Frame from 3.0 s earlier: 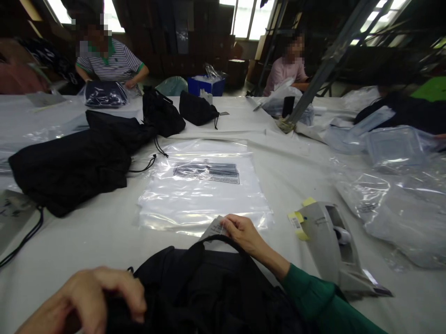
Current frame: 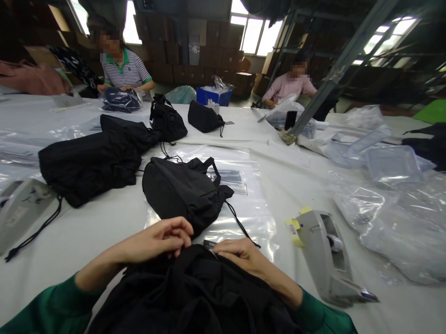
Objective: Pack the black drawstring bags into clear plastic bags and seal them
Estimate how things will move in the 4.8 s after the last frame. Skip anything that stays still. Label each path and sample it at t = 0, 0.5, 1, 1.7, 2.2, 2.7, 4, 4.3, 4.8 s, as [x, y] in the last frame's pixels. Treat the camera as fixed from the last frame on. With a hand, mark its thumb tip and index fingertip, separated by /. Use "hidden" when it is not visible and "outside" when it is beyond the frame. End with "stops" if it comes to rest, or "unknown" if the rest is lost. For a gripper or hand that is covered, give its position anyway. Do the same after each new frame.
black drawstring bag: [195, 295] [186, 285] [175, 274] [203, 305] [206, 319] outside [221, 280] [218, 255] [218, 255]
black drawstring bag: [183, 192] [189, 198] [146, 203] [85, 223] stops
clear plastic bag: [226, 206] [226, 206] [226, 206] [226, 206] [226, 206] [226, 206] [226, 206] [213, 197] [214, 189]
left hand: [185, 246]/[190, 239] [171, 221]/[182, 192] [154, 183]/[143, 185] [152, 298]/[156, 272] [171, 252]/[161, 261] [180, 262]/[169, 269] [215, 263]/[233, 264] [219, 237]/[230, 235] [205, 197]/[205, 203]

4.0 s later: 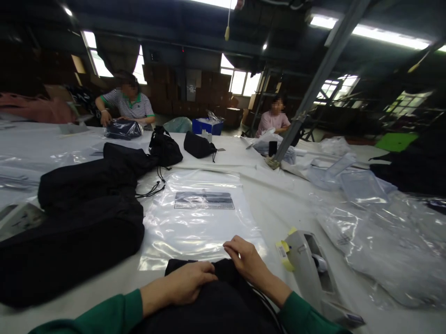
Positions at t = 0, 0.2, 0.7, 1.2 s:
black drawstring bag: [209, 302] [206, 275] stops
clear plastic bag: [202, 218] [202, 216] [204, 210] [205, 208]
left hand: [204, 289]/[222, 289] [208, 259]/[219, 257] [196, 219]/[196, 226] [206, 221]/[209, 214]
right hand: [227, 247]/[223, 251] [217, 240]/[217, 236] [219, 218]/[218, 228] [215, 212]/[219, 223]

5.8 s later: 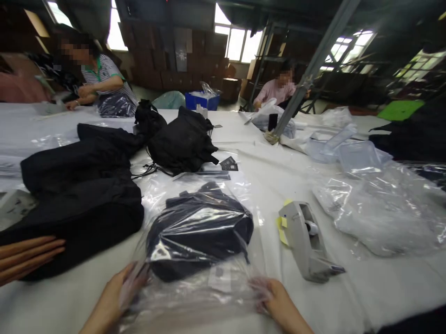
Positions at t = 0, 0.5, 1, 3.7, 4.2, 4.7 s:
black drawstring bag: [199, 232] [206, 224] [204, 242] [210, 224] [207, 228] [214, 249]
clear plastic bag: [197, 255] [198, 261] [194, 277] [206, 262] [201, 273] [217, 307]
right hand: [244, 271]/[248, 284] [277, 294]/[279, 316] outside [303, 310]/[296, 294] outside/[310, 323] outside/[311, 321]

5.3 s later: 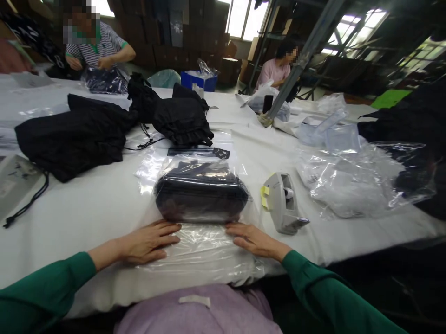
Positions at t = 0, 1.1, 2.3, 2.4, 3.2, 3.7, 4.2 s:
clear plastic bag: [200, 221] [205, 195] [208, 193] [208, 192] [205, 200] [207, 200] [208, 198]
piece of clear tape: hidden hidden hidden hidden hidden [310, 224] [316, 243]
left hand: [167, 252]/[181, 240] [170, 204]/[172, 208] [173, 188]/[172, 192] [181, 192]/[177, 190] [193, 191]/[187, 193] stops
right hand: [233, 244]/[225, 232] [246, 245]/[234, 219] [233, 191]/[231, 185] [235, 188]/[232, 184] [318, 214]/[309, 221] [319, 226]/[315, 231] [314, 246]/[311, 257]

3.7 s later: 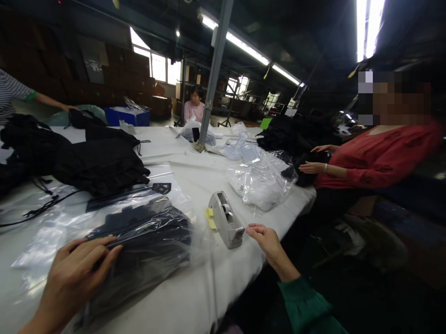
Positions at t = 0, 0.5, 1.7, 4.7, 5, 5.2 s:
black drawstring bag: [136, 252] [136, 251] [119, 250] [136, 246] [128, 246] [116, 255]
clear plastic bag: [139, 252] [139, 250] [122, 250] [138, 247] [131, 246] [119, 256]
piece of clear tape: [241, 229] [250, 242] [137, 226] hidden hidden hidden
piece of clear tape: hidden hidden hidden [247, 240] [219, 224] [125, 236]
left hand: [118, 252]/[111, 256] [116, 248]/[109, 258] [109, 243]/[105, 251] [77, 254]/[70, 261] [76, 246]/[69, 257] [75, 245]/[67, 256]
right hand: [245, 229]/[246, 233] [249, 246]/[251, 257] [154, 227]/[160, 225] [246, 248]/[247, 254] [223, 229]/[225, 227] [128, 240]/[134, 244]

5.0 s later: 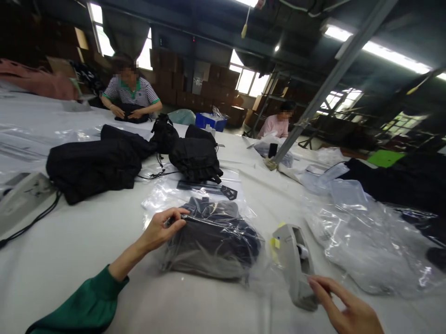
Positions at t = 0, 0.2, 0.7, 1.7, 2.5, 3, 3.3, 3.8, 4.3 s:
black drawstring bag: [213, 241] [205, 244] [200, 242] [209, 237] [234, 231] [186, 265] [191, 261] [203, 267] [209, 278]
clear plastic bag: [215, 243] [206, 246] [202, 243] [209, 238] [235, 216] [190, 267] [195, 264] [206, 270] [214, 283]
piece of clear tape: [304, 276] [231, 239] [188, 214] hidden hidden hidden hidden hidden hidden
yellow barcode label strip: [275, 249] [275, 249] [275, 249] [275, 249] [275, 249] [275, 249] [278, 242] [261, 238] [252, 249]
left hand: [184, 220]/[178, 225] [184, 219]/[177, 224] [187, 222]/[179, 217] [141, 226]/[138, 233] [215, 251]/[203, 206] [202, 286]/[238, 271] [212, 295]/[241, 268] [229, 243]/[230, 226] [259, 260]/[245, 229]
right hand: [312, 288]/[311, 286] [237, 245]/[236, 251] [195, 222]/[201, 221] [204, 229]/[196, 217] [263, 229]/[254, 215] [267, 331]/outside [271, 238]/[269, 233] [272, 241]/[258, 231] [260, 235]/[254, 218]

